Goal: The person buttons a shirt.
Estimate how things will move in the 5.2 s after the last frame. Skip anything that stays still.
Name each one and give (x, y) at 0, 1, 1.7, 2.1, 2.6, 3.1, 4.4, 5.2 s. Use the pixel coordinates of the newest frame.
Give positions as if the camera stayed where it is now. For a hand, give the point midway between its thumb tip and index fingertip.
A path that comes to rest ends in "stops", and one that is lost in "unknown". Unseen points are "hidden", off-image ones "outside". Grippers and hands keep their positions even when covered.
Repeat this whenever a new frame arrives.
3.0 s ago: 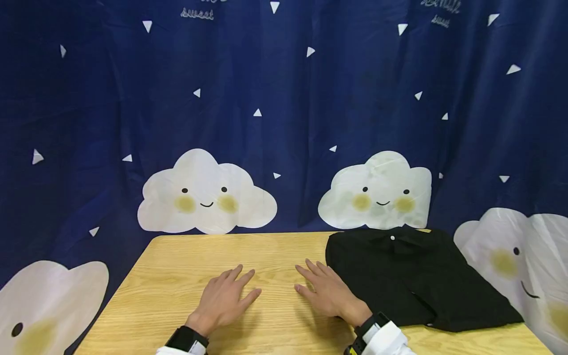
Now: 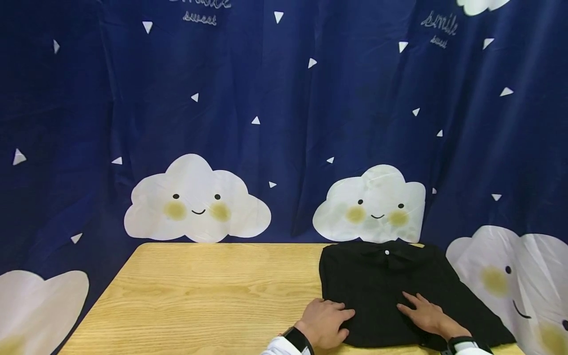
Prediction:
black button-up shirt: (403, 294) (364, 295) (319, 298) (297, 299) (288, 301) (287, 301) (283, 302) (281, 299)
left hand: (354, 322) (303, 322) (254, 328) (231, 336) (222, 335) (222, 336) (216, 280) (218, 262)
right hand: (402, 299) (359, 309) (311, 316) (290, 322) (277, 328) (277, 328) (327, 269) (338, 253)

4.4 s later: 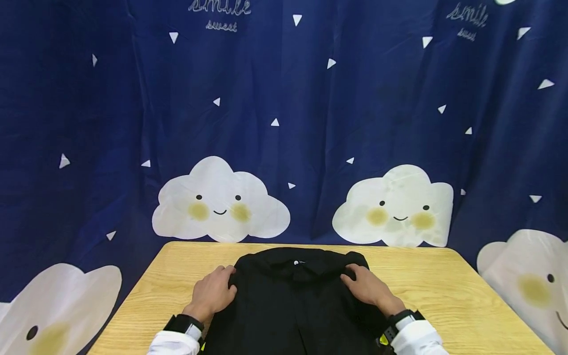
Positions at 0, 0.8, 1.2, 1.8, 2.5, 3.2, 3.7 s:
black button-up shirt: (303, 303) (300, 300) (301, 300) (301, 299) (301, 281) (299, 286) (299, 287)
left hand: (237, 279) (238, 261) (252, 264) (252, 250) (249, 217) (245, 228) (239, 240)
right hand: (347, 272) (358, 255) (350, 262) (353, 247) (360, 218) (358, 232) (362, 241)

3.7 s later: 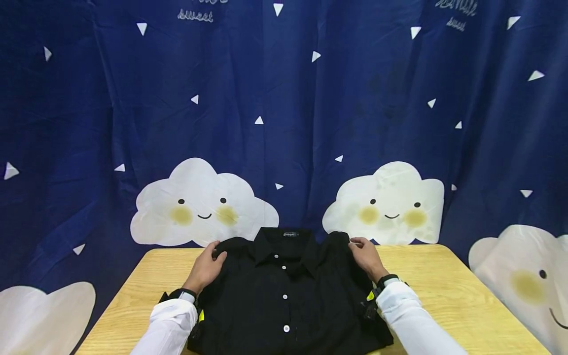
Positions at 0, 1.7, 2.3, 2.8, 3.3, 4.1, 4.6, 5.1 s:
black button-up shirt: (288, 293) (285, 298) (285, 296) (285, 295) (282, 285) (282, 305) (280, 318) (280, 316)
left hand: (224, 247) (202, 352) (210, 313) (209, 305) (205, 275) (206, 291) (199, 314) (196, 285)
right hand: (353, 242) (382, 335) (374, 305) (370, 294) (369, 264) (368, 288) (370, 308) (366, 282)

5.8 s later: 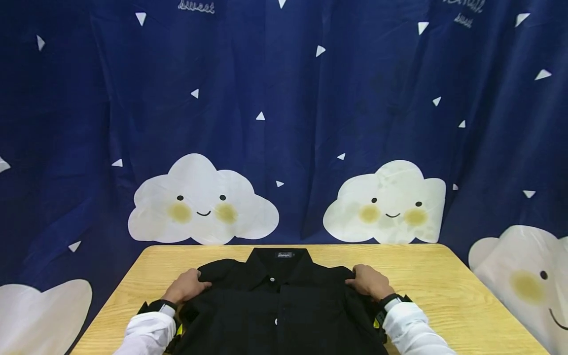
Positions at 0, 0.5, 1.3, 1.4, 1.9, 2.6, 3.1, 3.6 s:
black button-up shirt: (280, 311) (278, 308) (280, 298) (280, 300) (278, 300) (277, 298) stops
left hand: (210, 284) (213, 256) (212, 237) (209, 243) (201, 249) (201, 252) (207, 254) (210, 263)
right hand: (352, 282) (352, 256) (355, 236) (356, 242) (348, 246) (297, 242) (253, 243) (236, 247)

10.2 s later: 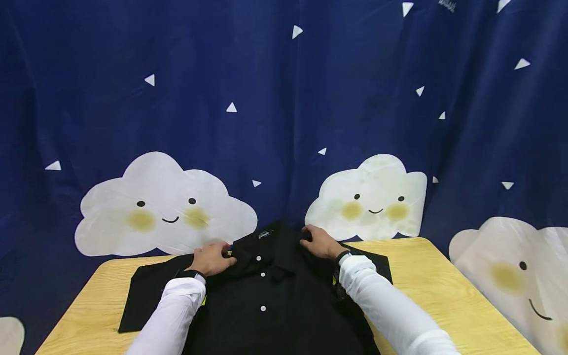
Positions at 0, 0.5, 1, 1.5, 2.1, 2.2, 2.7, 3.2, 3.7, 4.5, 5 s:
left hand: (235, 254) (239, 262) (245, 252) (234, 226) (204, 250) (193, 261) (165, 313) (168, 345) (202, 324) (255, 256) (256, 255)
right hand: (304, 237) (298, 241) (299, 242) (299, 232) (297, 242) (291, 249) (279, 286) (258, 310) (267, 301) (269, 254) (269, 254)

